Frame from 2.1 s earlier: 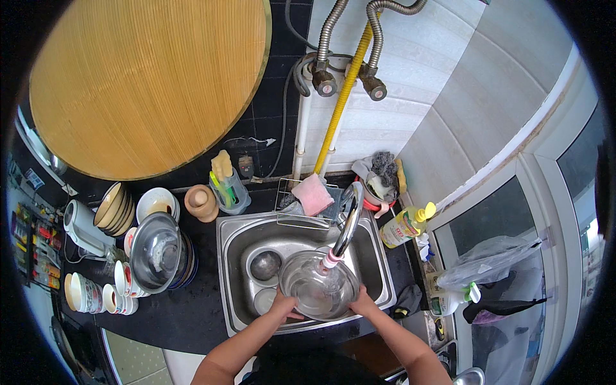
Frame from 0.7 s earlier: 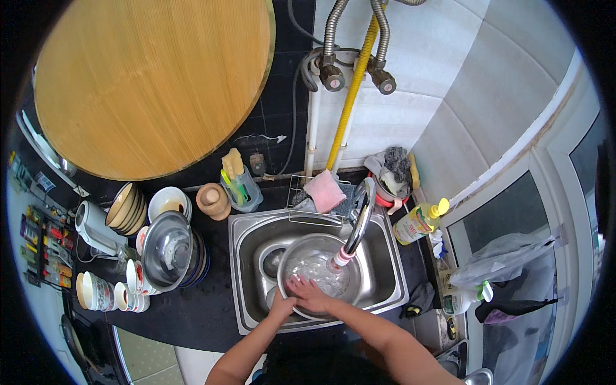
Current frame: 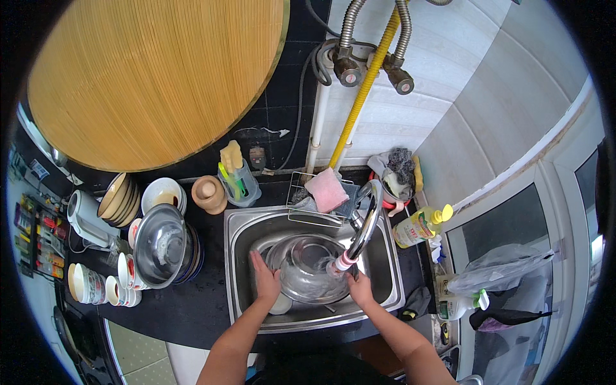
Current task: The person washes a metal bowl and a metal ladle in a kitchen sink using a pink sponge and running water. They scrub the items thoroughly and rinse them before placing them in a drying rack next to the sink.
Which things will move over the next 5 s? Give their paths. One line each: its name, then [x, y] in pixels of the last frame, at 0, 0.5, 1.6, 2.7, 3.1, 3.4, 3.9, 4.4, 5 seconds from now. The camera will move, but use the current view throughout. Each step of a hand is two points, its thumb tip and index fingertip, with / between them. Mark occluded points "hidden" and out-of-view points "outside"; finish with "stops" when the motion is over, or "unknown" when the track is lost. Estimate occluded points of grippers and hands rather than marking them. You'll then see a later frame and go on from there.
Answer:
shiny steel bowl: [310, 269] [306, 264] [311, 279] [315, 283] [316, 275] [311, 274] [324, 257] [301, 259] [299, 277]
left hand: [279, 271]/[262, 254] [328, 311]/[322, 288] [304, 297]/[296, 291] [296, 250]/[312, 261] [299, 254]/[304, 259] [292, 251]/[295, 253] [313, 256]/[313, 253] [278, 272]/[282, 269] [266, 300]/[273, 291]
right hand: [348, 274]/[350, 267] [341, 279]/[348, 264] [344, 256]/[336, 265] [314, 266]/[330, 247] [345, 255]/[346, 252] [342, 273]/[343, 271] [352, 282]/[347, 282] [339, 272]/[332, 272] [338, 278]/[332, 270]

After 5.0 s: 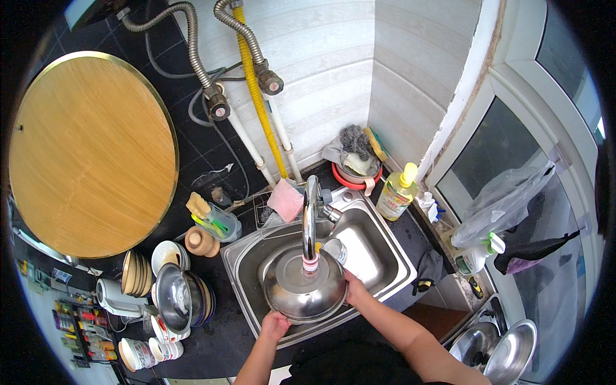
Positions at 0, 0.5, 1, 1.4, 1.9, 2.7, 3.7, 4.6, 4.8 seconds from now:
shiny steel bowl: [305, 284] [298, 282] [308, 293] [304, 291] [309, 292] [311, 288] [309, 286] [331, 273] [337, 269]
left hand: [282, 315]/[287, 304] [253, 274]/[265, 275] [281, 286]/[284, 299] [284, 281]/[292, 290] [285, 275]/[295, 287] [283, 273]/[291, 283] [286, 271]/[294, 278] [291, 262]/[295, 261] [303, 254]/[304, 251]
right hand: [343, 272]/[337, 267] [338, 265]/[332, 264] [324, 256]/[324, 260] [299, 282]/[302, 264] [303, 279]/[304, 266] [315, 263]/[317, 250] [308, 286]/[305, 270] [365, 281]/[355, 280] [366, 284]/[357, 280]

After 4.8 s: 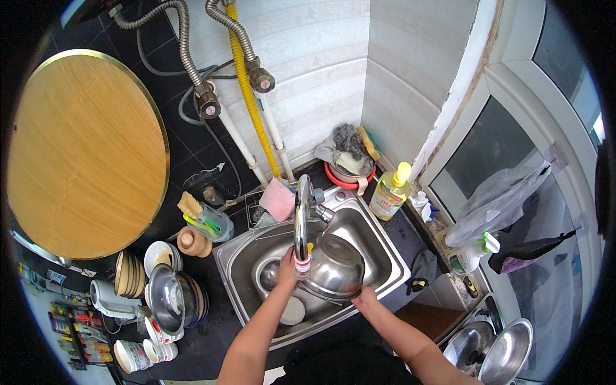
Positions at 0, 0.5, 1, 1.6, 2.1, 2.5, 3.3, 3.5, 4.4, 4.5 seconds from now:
shiny steel bowl: [330, 269] [328, 264] [321, 264] [299, 257] [279, 277] [287, 290] [301, 290] [301, 292] [322, 279] [303, 285]
left hand: [295, 254]/[296, 251] [294, 252]/[292, 251] [302, 262]/[292, 249] [286, 281]/[280, 267] [247, 286]/[248, 281] [245, 288]/[256, 289] [268, 279]/[272, 290] [280, 276]/[284, 284] [320, 291]/[310, 288] [322, 303]/[312, 298]
right hand: [359, 284]/[350, 280] [354, 284]/[347, 280] [330, 281]/[327, 275] [310, 270]/[312, 263] [296, 287]/[293, 277] [320, 294]/[311, 281] [330, 260]/[323, 267] [315, 265]/[318, 254] [347, 264]/[345, 266] [347, 262]/[344, 270]

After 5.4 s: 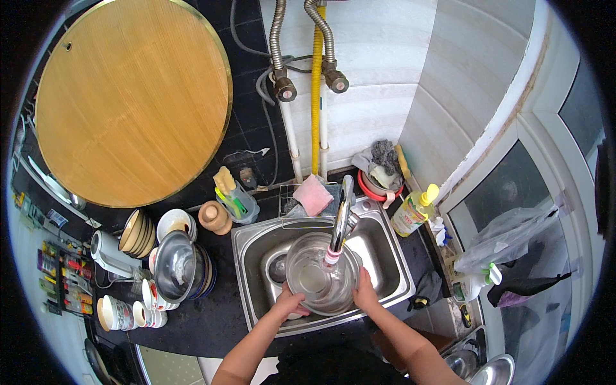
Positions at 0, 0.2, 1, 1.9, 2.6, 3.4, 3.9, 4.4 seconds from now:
shiny steel bowl: [322, 273] [317, 277] [310, 272] [337, 284] [347, 281] [335, 279] [322, 281] [320, 276]
left hand: [302, 296]/[292, 281] [295, 302]/[285, 283] [295, 301]/[276, 284] [307, 309]/[313, 305] [314, 307]/[322, 304] [306, 306]/[312, 300] [296, 301]/[295, 289] [284, 279]/[283, 274]
right hand: [352, 287]/[358, 270] [333, 309]/[332, 293] [326, 294]/[330, 275] [315, 286]/[304, 264] [319, 290]/[311, 267] [309, 297]/[307, 279] [351, 271]/[355, 252] [357, 270]/[361, 260]

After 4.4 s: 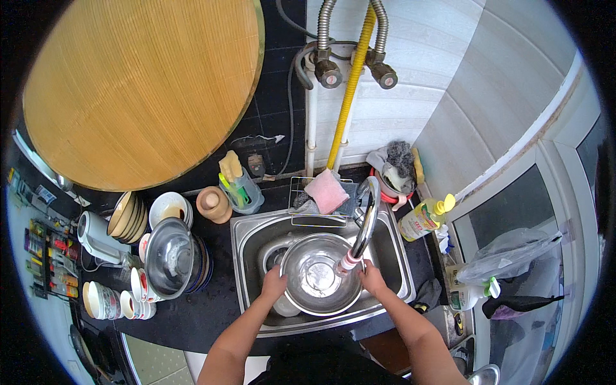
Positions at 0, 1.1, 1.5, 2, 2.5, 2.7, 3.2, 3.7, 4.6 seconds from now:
shiny steel bowl: [321, 274] [321, 277] [325, 292] [318, 270] [316, 264] [317, 264] [361, 264] [337, 260] [301, 267]
left hand: [284, 275]/[282, 270] [289, 279]/[288, 276] [291, 286]/[292, 286] [292, 271]/[291, 251] [281, 275]/[275, 270] [281, 278]/[277, 276] [315, 269]/[316, 268] [295, 265]/[296, 258] [263, 276]/[262, 273]
right hand: [358, 270]/[363, 260] [357, 269]/[362, 267] [368, 273]/[371, 279] [343, 279]/[343, 274] [356, 265]/[361, 262] [356, 273]/[363, 271] [393, 282]/[395, 280] [373, 279]/[374, 275] [348, 277]/[350, 274]

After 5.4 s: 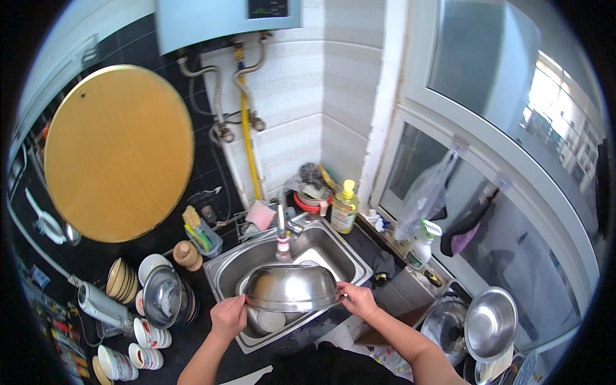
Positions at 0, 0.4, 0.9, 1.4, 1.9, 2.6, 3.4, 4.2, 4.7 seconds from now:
shiny steel bowl: [292, 288] [375, 272] [483, 299] [492, 321] [489, 321] [482, 305] stops
dull grey metal bowl with residue: [162, 296] [162, 296] [162, 296] [162, 296] [162, 296] [162, 296] [166, 297] [221, 280] [291, 277]
left hand: [243, 304]/[244, 297] [326, 269]/[329, 256] [363, 271]/[370, 255] [347, 271]/[355, 256] [342, 273]/[349, 259] [275, 319]/[274, 312] [188, 318]/[196, 314] [221, 315]/[235, 321] [281, 301]/[286, 312]
right hand: [342, 297]/[344, 293] [405, 286]/[411, 292] [486, 336]/[486, 338] [493, 349]/[491, 351] [494, 349]/[494, 358] [354, 289]/[360, 291] [297, 305]/[300, 303] [311, 295]/[312, 294] [319, 283]/[321, 285]

